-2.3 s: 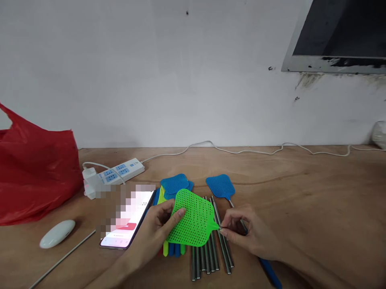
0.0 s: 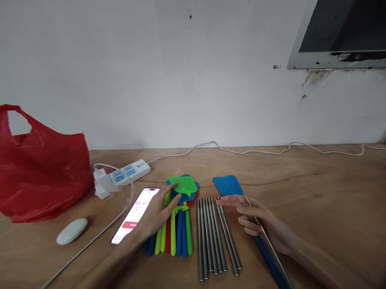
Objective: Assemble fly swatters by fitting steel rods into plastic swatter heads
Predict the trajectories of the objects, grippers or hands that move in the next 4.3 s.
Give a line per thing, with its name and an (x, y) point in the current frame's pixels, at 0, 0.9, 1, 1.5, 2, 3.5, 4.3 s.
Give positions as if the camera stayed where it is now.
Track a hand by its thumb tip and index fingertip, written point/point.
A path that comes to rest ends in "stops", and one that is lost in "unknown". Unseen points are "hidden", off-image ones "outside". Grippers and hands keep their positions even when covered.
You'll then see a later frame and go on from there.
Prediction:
blue swatter head: (228, 185) (228, 185) (228, 185) (228, 185) (228, 185) (225, 184) (227, 176)
steel rod: (267, 239) (257, 240) (255, 238) (237, 226) (237, 231) (233, 229) (233, 229)
steel rod: (255, 234) hidden hidden hidden hidden (250, 227) (259, 226)
left hand: (179, 194)/(179, 184) (180, 197)/(181, 193) (181, 197)/(182, 192) (182, 200)/(184, 195) (189, 206)/(186, 187) (188, 213)/(189, 196) (185, 210)/(187, 194)
right hand: (236, 209)/(225, 203) (239, 191)/(229, 201) (235, 195)/(229, 196) (231, 210)/(226, 197) (230, 212)/(221, 206) (242, 208)/(235, 202) (239, 194)/(239, 196)

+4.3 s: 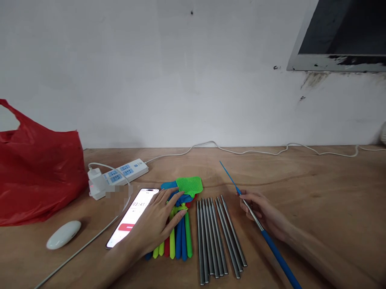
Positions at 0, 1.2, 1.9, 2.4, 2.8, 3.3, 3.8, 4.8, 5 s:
blue swatter head: (229, 177) (260, 192) (255, 193) (256, 195) (254, 197) (272, 189) (280, 188) (273, 173) (283, 161)
steel rod: (260, 227) (214, 213) (209, 217) (207, 221) (206, 221) (217, 214) (217, 214) (232, 209) (246, 199)
blue handle grip: (282, 260) (191, 225) (186, 230) (186, 233) (183, 232) (176, 235) (171, 236) (200, 243) (186, 228)
left hand: (185, 211)/(186, 195) (192, 228)/(198, 220) (192, 233)/(197, 223) (195, 234)/(201, 227) (195, 233)/(204, 219) (186, 237)/(199, 221) (187, 236)/(196, 224) (194, 226)/(191, 271) (188, 227)/(184, 238)
right hand: (240, 195)/(239, 197) (242, 192)/(229, 193) (238, 197)/(226, 200) (235, 204)/(223, 210) (234, 206)/(223, 209) (250, 197)/(239, 201) (251, 200)/(241, 202) (247, 189)/(245, 195) (257, 179)/(253, 184)

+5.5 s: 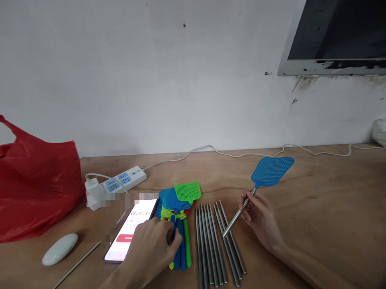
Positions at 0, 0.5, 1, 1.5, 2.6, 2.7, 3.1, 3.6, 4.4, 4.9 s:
blue swatter head: (271, 171) (230, 172) (198, 214) (193, 231) (199, 248) (201, 251) (211, 234) (212, 233) (212, 231) (206, 216)
steel rod: (239, 213) (258, 233) (267, 260) (267, 272) (263, 250) (263, 254) (262, 249) (261, 252) (259, 250) (257, 246)
blue handle grip: (173, 237) (176, 244) stops
left hand: (173, 228)/(165, 248) (180, 224)/(166, 244) (174, 220)/(181, 198) (182, 222)/(174, 236) (194, 229)/(191, 236) (196, 231)/(193, 237) (195, 234)/(194, 213) (193, 232)/(196, 230) (194, 233)/(195, 229) (191, 231)/(195, 227)
right hand: (246, 192)/(244, 198) (240, 194)/(234, 206) (229, 230)/(246, 250) (222, 250)/(247, 272) (227, 225)/(218, 229) (224, 235)/(221, 244) (225, 226)/(234, 245) (225, 226)/(240, 257) (227, 228)/(240, 248) (224, 222)/(228, 232)

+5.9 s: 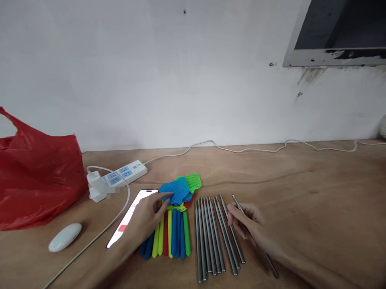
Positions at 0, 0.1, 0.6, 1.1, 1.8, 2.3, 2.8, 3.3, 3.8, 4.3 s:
steel rod: (255, 236) (256, 234) (240, 223) (240, 226) (236, 227) stops
steel rod: (198, 241) (198, 241) (198, 241) (198, 241) (198, 241) (193, 241) (193, 241) (212, 224) (222, 216) (223, 217)
left hand: (170, 199)/(172, 196) (170, 199)/(173, 195) (165, 200)/(174, 195) (169, 200)/(176, 196) (197, 246)/(202, 245) (197, 242)/(198, 242) (192, 242)/(191, 247) (196, 245)/(197, 249) (189, 227)/(193, 228) (193, 235)/(196, 233)
right hand: (228, 204)/(229, 225) (229, 199)/(231, 217) (233, 208)/(231, 186) (231, 210)/(226, 203) (228, 208)/(227, 213) (227, 208)/(227, 215) (227, 208)/(226, 215) (222, 213)/(216, 212) (236, 190)/(232, 198) (237, 191)/(233, 198)

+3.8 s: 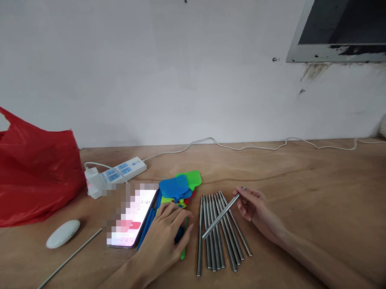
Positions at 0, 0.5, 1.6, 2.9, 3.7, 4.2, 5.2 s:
green swatter head: (192, 178) (192, 178) (192, 178) (192, 178) (191, 177) (198, 187) (192, 189)
steel rod: (223, 214) (224, 214) (228, 201) (225, 204) (236, 207) (237, 204) (251, 214)
green handle grip: (184, 238) (189, 235) (194, 231) (202, 221) (230, 232) (233, 227) (269, 248)
left hand: (189, 224)/(193, 225) (193, 232)/(196, 230) (194, 229)/(192, 232) (193, 227)/(193, 227) (197, 200)/(199, 185) (195, 199)/(202, 196) (192, 202)/(182, 183)
right hand: (237, 188)/(233, 195) (237, 188)/(234, 196) (250, 182)/(246, 190) (243, 189)/(235, 193) (244, 187)/(237, 195) (244, 185)/(236, 192) (239, 186)/(241, 203)

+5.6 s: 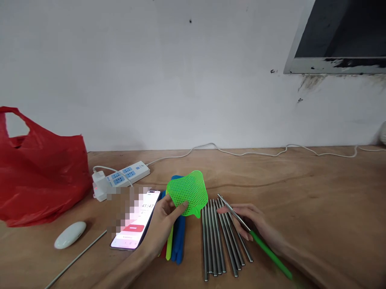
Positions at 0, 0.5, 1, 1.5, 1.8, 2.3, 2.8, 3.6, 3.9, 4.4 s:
green swatter head: (188, 193) (187, 194) (186, 195) (188, 198) (188, 201) (192, 194) (214, 175) (260, 186) (258, 190) (251, 194)
steel rod: (247, 229) (242, 236) (241, 234) (244, 238) (244, 241) (246, 238) (247, 223) (223, 218) (216, 213) (208, 217)
green handle grip: (271, 254) (273, 256) (269, 254) (273, 259) (271, 260) (272, 259) (267, 252) (205, 234) (198, 225) (192, 225)
left hand: (189, 199)/(191, 192) (189, 199)/(173, 181) (189, 201)/(174, 188) (191, 205)/(179, 185) (192, 207)/(179, 188) (184, 198)/(178, 184) (186, 206)/(190, 210) (208, 236)/(210, 225) (202, 229)/(205, 230) (199, 224)/(199, 225)
right hand: (231, 204)/(222, 212) (227, 227)/(220, 222) (226, 225)/(219, 220) (226, 225)/(218, 221) (226, 226)/(217, 222) (229, 222)/(222, 218) (232, 201)/(231, 195) (247, 192)/(236, 202) (249, 188)/(236, 193) (242, 194)/(237, 202)

